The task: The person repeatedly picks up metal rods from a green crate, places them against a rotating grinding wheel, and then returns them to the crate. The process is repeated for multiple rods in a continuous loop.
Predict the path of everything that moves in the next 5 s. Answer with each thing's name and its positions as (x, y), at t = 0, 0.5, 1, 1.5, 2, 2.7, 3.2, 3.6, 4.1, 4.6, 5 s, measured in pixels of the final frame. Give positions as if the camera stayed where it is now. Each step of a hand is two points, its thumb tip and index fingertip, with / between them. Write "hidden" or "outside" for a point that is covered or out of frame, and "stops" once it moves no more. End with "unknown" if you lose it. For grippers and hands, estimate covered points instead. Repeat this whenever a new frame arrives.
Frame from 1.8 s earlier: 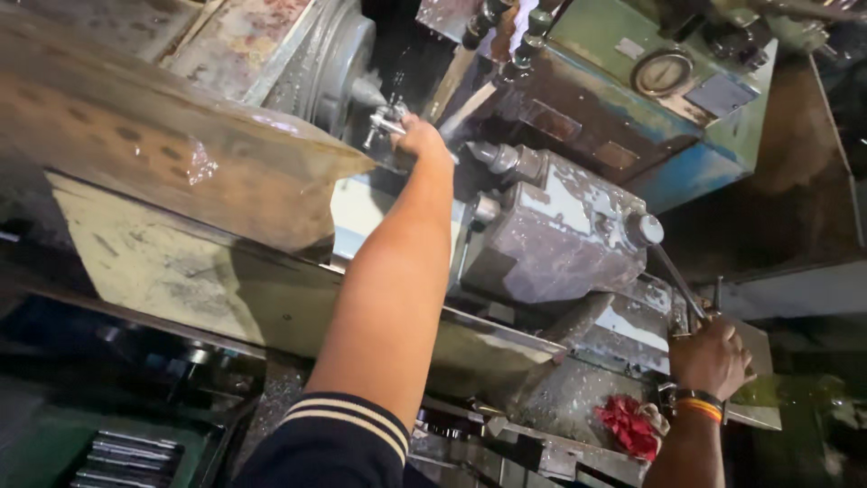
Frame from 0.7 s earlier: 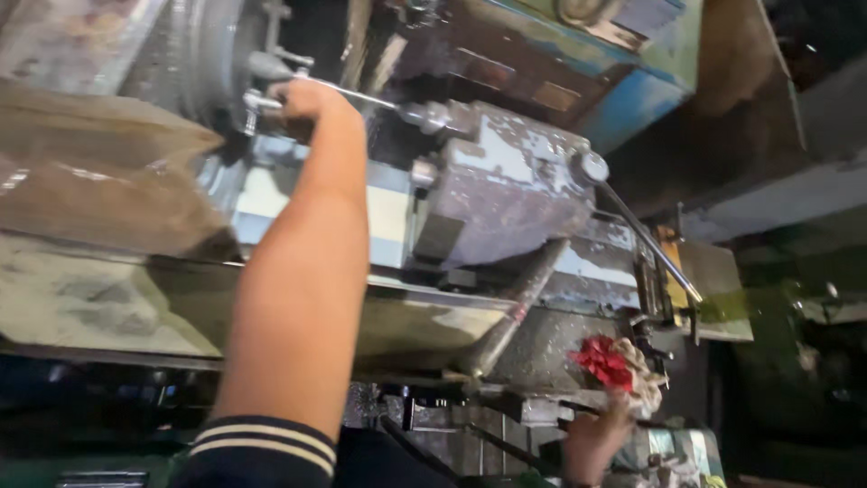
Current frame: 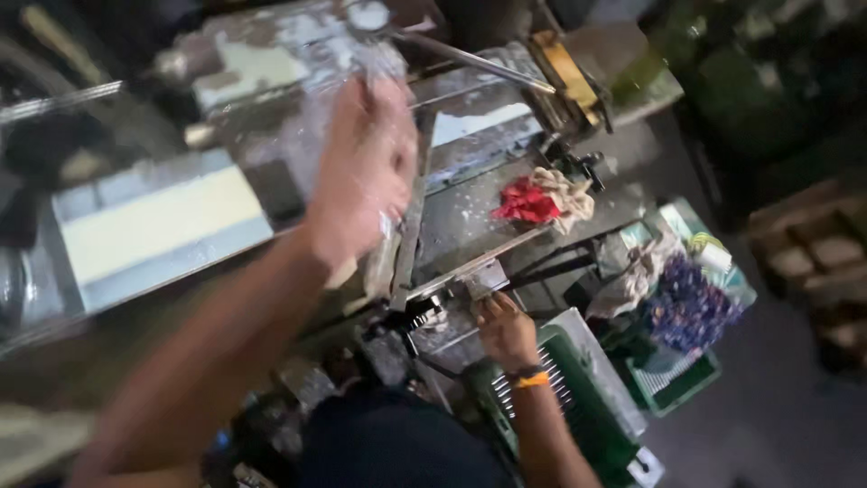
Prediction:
steel rod: hidden hidden (576, 405) (584, 432) (582, 417) (568, 440) (565, 425) (563, 414) (561, 403) hidden hidden
metal drive dog clamp: (304, 247) (575, 314) (574, 363) hidden hidden (584, 383) hidden hidden hidden hidden outside
flat metal snap gauge: hidden hidden (639, 466) (607, 415) (622, 436) (638, 465) (645, 472) (645, 472) (645, 472) (645, 472) hidden
left hand: (383, 100)/(399, 118) (574, 307)/(569, 329) (595, 373)/(585, 378) (599, 354)/(577, 383) (592, 342)/(570, 374) (608, 391)/(590, 400) (643, 415)/(612, 413) (649, 367)/(625, 380) (547, 318)/(539, 336) (352, 372)/(352, 390) outside
right hand: (484, 317)/(481, 306) (650, 440)/(641, 421) (648, 467)/(656, 474) (602, 438)/(604, 409) (613, 454)/(617, 427) (639, 471)/(656, 479) (623, 418)/(604, 422) (655, 401)/(634, 425) (556, 430)/(555, 427) (549, 392)/(555, 377) (312, 446)/(302, 433)

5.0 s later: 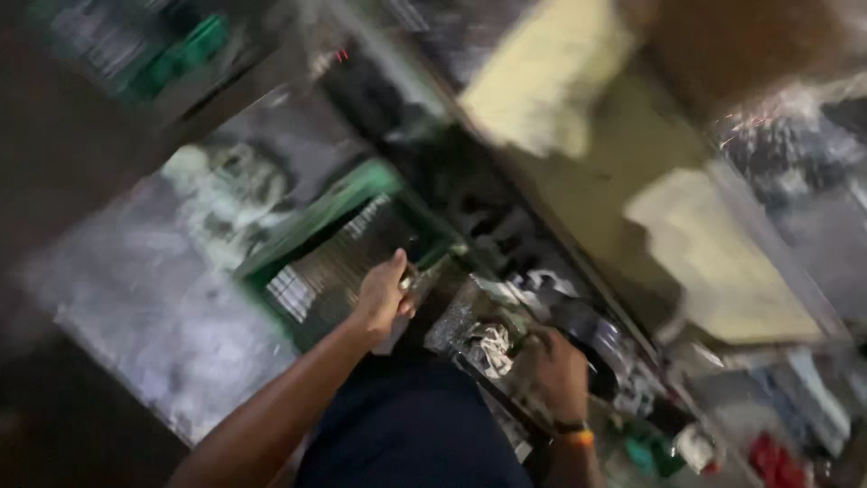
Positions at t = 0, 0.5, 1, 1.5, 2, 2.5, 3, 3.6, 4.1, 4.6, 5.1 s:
steel rod: hidden hidden hidden hidden hidden hidden hidden hidden (797, 86) (758, 101) (729, 113)
steel rod: hidden hidden (315, 276) (470, 335) hidden hidden hidden hidden hidden outside (806, 127)
metal drive dog clamp: (408, 281) (210, 314) (279, 279) (472, 306) (593, 377) (681, 447) hidden hidden (563, 210) hidden hidden
metal drive dog clamp: hidden hidden hidden hidden hidden hidden hidden hidden (769, 51) (769, 51) (738, 60)
hex key: hidden hidden hidden (505, 349) (564, 375) (627, 427) (665, 433) (659, 430) hidden hidden hidden
left hand: (400, 251)/(409, 280) (250, 311)/(261, 299) (334, 287)/(346, 282) (458, 287)/(470, 314) (548, 337)/(536, 369) (606, 440)/(580, 433) (459, 221)/(446, 215) (426, 203)/(404, 220) (515, 209)/(491, 200) (788, 88)/(790, 79) (728, 130)/(721, 108)
right hand: (534, 339)/(533, 325) (337, 263)/(339, 257) (416, 270)/(417, 270) (470, 350)/(470, 353) (581, 387)/(564, 389) (632, 432)/(626, 453) (668, 451)/(658, 460) (649, 443)/(641, 455) (672, 449)/(660, 455) (834, 404)/(840, 396) outside

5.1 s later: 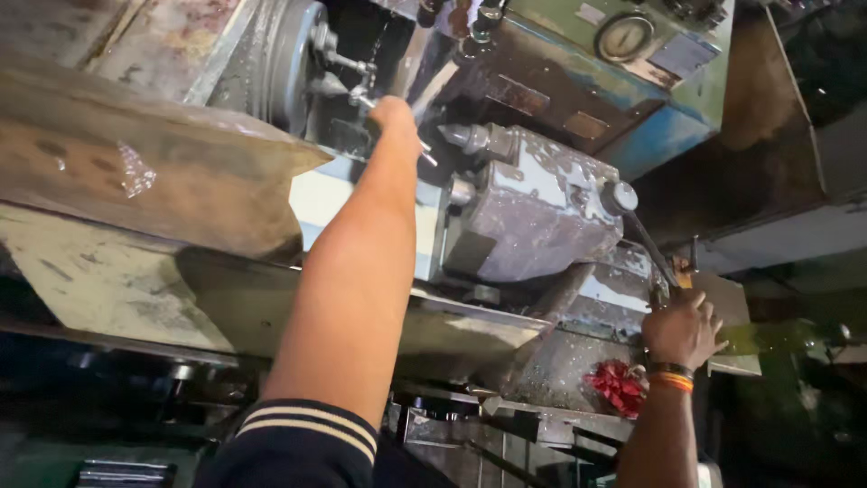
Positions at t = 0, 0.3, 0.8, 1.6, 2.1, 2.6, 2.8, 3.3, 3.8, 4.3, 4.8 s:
steel rod: (401, 129) (416, 129) (397, 132) (390, 129) (405, 121) (435, 106) (483, 211) (591, 448) outside outside outside
steel rod: (421, 153) (412, 142) (396, 122) (399, 113) (401, 118) (401, 118) (401, 118) hidden hidden hidden hidden
metal drive dog clamp: (360, 95) (368, 100) (357, 107) (339, 118) (316, 126) (435, 104) (516, 271) outside outside outside outside
tailstock lever: (652, 249) (656, 245) (655, 245) (659, 253) (682, 276) stops
left hand: (412, 142)/(395, 126) (382, 99)/(383, 114) (368, 88)/(369, 95) (359, 96)/(367, 95) (319, 100)/(333, 98) (475, 25)/(491, 24) (659, 232)/(646, 205) outside outside outside outside
right hand: (664, 304)/(701, 287) (660, 295)/(695, 289) (667, 299)/(693, 292) (668, 314)/(713, 298) (583, 450)/(591, 427) (526, 468)/(540, 441) outside/(553, 465) outside outside outside outside

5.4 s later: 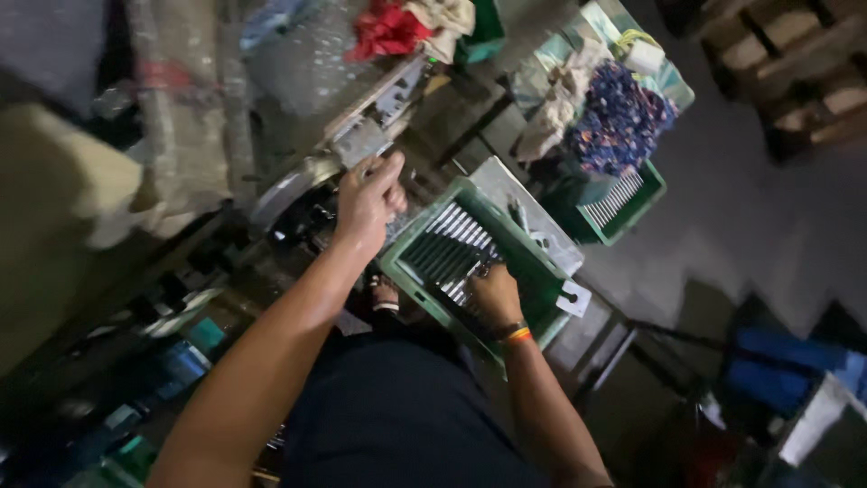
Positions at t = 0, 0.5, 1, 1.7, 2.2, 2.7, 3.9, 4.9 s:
metal drive dog clamp: (373, 169) (142, 400) outside outside outside outside hidden hidden
left hand: (395, 157)/(386, 180) (158, 370)/(170, 391) outside outside outside outside (78, 454)/(119, 443) (71, 469)/(118, 471)
right hand: (474, 277)/(489, 272) (448, 280)/(460, 278) (207, 332)/(212, 311) outside outside outside/(162, 485) (268, 247)/(288, 268) (341, 210)/(366, 212)

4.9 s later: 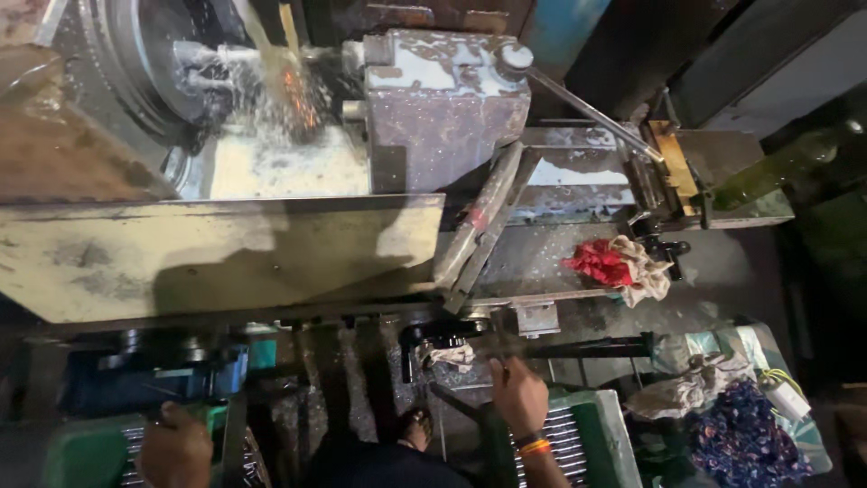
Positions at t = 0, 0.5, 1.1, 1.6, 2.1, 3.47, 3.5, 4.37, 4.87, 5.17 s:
steel rod: hidden hidden hidden hidden (303, 72) (300, 80) (304, 82) hidden hidden (577, 371)
steel rod: hidden hidden (158, 334) (314, 85) (328, 101) (299, 67) (299, 67) (278, 64) (278, 64) hidden
metal drive dog clamp: hidden hidden hidden hidden (257, 72) (247, 91) (248, 91) hidden hidden (574, 373)
metal drive dog clamp: hidden hidden (165, 337) (230, 30) (272, 90) (250, 66) (250, 68) (228, 62) (228, 62) hidden
tailstock lever: (593, 114) (593, 114) (593, 114) (593, 114) (576, 102) (589, 112) (589, 114) (609, 122) stops
left hand: (169, 405)/(180, 433) (168, 405)/(163, 430) (198, 313)/(178, 322) (273, 19)/(267, 21) (316, 94)/(306, 87) (263, 71)/(268, 72) (263, 73)/(268, 71) unknown
right hand: (493, 361)/(508, 374) (494, 360)/(504, 367) (509, 363)/(517, 353) (502, 288)/(502, 279) (599, 153)/(617, 136) (614, 169)/(641, 149) (615, 167)/(636, 148) (525, 359)/(535, 360) (545, 357)/(539, 345) (599, 406)/(580, 403)

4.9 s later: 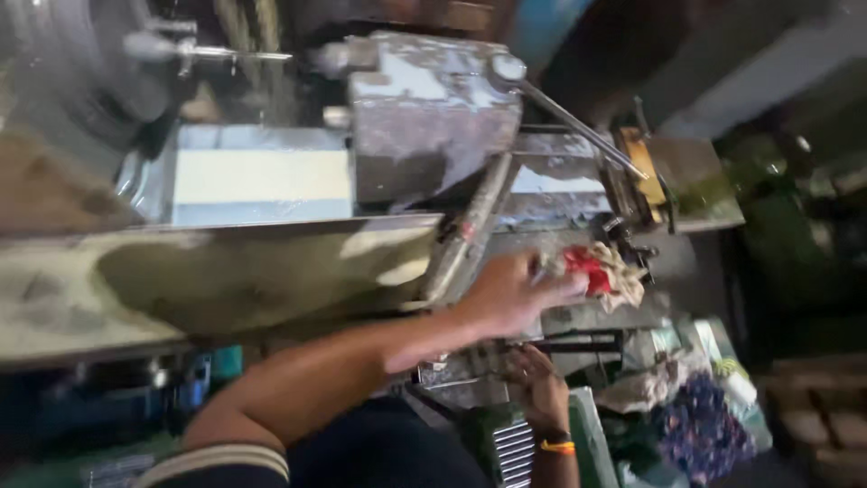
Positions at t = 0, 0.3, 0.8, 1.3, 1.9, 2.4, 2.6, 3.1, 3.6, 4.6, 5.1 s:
steel rod: hidden (565, 383) (621, 460) hidden hidden hidden hidden hidden hidden hidden hidden
metal drive dog clamp: hidden (560, 383) (609, 457) (708, 481) (548, 391) (256, 406) (199, 454) outside outside outside outside
left hand: (574, 285)/(549, 270) (587, 397)/(567, 379) (639, 472)/(614, 453) outside (571, 396)/(552, 408) (277, 389)/(280, 411) (180, 447)/(207, 457) outside outside outside outside
right hand: (526, 361)/(519, 349) (581, 411)/(563, 408) (623, 471)/outside outside outside (514, 466)/(527, 471) (473, 403)/(479, 399) outside outside outside outside

